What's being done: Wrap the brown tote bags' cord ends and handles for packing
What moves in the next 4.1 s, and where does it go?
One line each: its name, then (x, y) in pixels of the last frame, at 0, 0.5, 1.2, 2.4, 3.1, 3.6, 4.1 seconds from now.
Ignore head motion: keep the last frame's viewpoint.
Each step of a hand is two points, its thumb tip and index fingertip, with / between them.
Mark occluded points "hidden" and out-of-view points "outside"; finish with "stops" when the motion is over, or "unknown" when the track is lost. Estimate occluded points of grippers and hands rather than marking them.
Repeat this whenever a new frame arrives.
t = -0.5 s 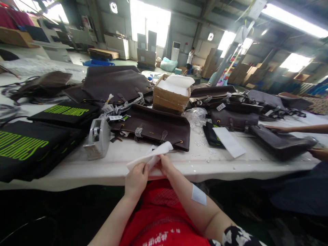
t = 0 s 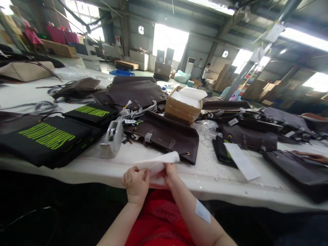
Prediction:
white foam wrapping sheet: (155, 163) (157, 165) (170, 169) (170, 170) (169, 172) (167, 174) (168, 175)
left hand: (148, 170)/(145, 171) (151, 168)/(147, 167) (162, 179)/(168, 172) (157, 187)/(163, 180) (162, 187)/(159, 182) (170, 181)/(167, 177) (171, 182)/(169, 184)

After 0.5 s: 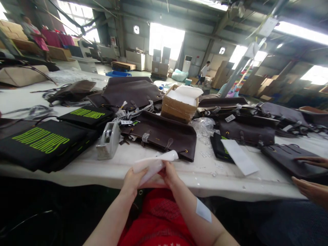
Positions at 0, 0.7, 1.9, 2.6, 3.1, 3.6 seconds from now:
white foam wrapping sheet: (154, 165) (167, 168) (166, 169) (165, 171) (164, 173) (165, 174)
left hand: (148, 168)/(144, 167) (158, 178)/(165, 171) (153, 186)/(160, 179) (158, 186)/(155, 181) (167, 180)/(164, 176) (167, 181)/(166, 183)

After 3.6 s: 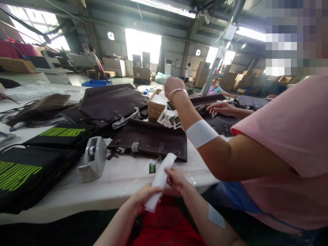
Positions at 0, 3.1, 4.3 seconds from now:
left hand: (163, 188)/(163, 189) (163, 193)/(163, 188) (159, 186)/(156, 182)
right hand: (165, 167)/(166, 170) (157, 187)/(160, 194) (167, 180)/(171, 183)

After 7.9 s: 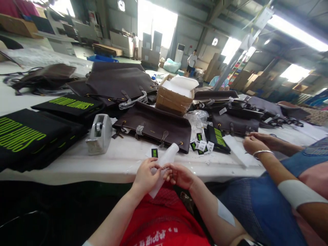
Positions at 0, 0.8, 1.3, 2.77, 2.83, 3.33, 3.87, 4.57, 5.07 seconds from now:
white foam wrapping sheet: (164, 167) (166, 170) (162, 165) (161, 155) (161, 155) (161, 152) (168, 155) (171, 157) (168, 157)
left hand: (159, 169)/(161, 170) (164, 171)/(162, 171) (156, 161)/(162, 164) (157, 170)/(157, 177) (157, 169)/(157, 177) (156, 165)/(147, 160) (164, 164)/(165, 162) (164, 163)/(159, 155) (166, 171)/(164, 166)
right hand: (170, 165)/(163, 169) (181, 171)/(181, 174) (166, 165)/(162, 169) (163, 156)/(161, 158) (162, 155)/(161, 156) (162, 151)/(162, 152) (165, 153)/(163, 154) (170, 159)/(167, 155) (184, 161)/(179, 165)

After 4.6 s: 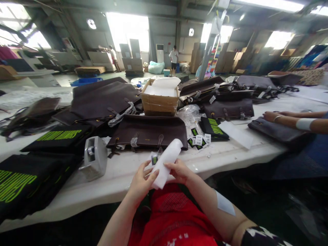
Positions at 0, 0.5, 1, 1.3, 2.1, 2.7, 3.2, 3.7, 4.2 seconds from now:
left hand: (158, 171)/(154, 164) (164, 178)/(162, 173) (163, 182)/(160, 178) (161, 186)/(160, 179) (164, 183)/(161, 180) (168, 180)/(162, 178) (165, 179)/(163, 178) (159, 168)/(166, 174) (159, 171)/(167, 176)
right hand: (164, 165)/(163, 161) (179, 163)/(177, 168) (180, 161)/(175, 163) (163, 165)/(159, 166) (169, 175)/(167, 178) (166, 171)/(171, 180) (172, 180)/(172, 182) (163, 174)/(164, 175) unknown

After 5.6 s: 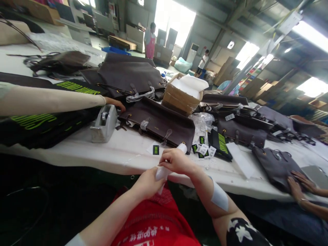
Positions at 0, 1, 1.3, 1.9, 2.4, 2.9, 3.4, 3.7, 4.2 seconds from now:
white foam wrapping sheet: (168, 164) (163, 164) (169, 169) (191, 179) (185, 140) (186, 155) (186, 160) stops
brown leather tote bag: (159, 124) (159, 124) (159, 124) (163, 124) (175, 120) (170, 125) (171, 128) stops
black and green hang tag: (156, 150) (156, 150) (156, 150) (156, 150) (178, 135) (170, 144) (173, 147) (173, 148) (186, 127)
left hand: (164, 178)/(165, 175) (156, 165)/(159, 175) (164, 168)/(164, 182) (153, 128)/(155, 118) (174, 117)/(168, 117) (164, 130)/(163, 128) (172, 142)/(174, 144) (170, 144)/(175, 147) (184, 129)/(181, 130)
right hand: (160, 165)/(160, 167) (176, 174)/(174, 161) (172, 173)/(169, 160) (190, 181)/(190, 166) (183, 144)/(187, 139) (187, 160)/(187, 152) (187, 165)/(187, 156) stops

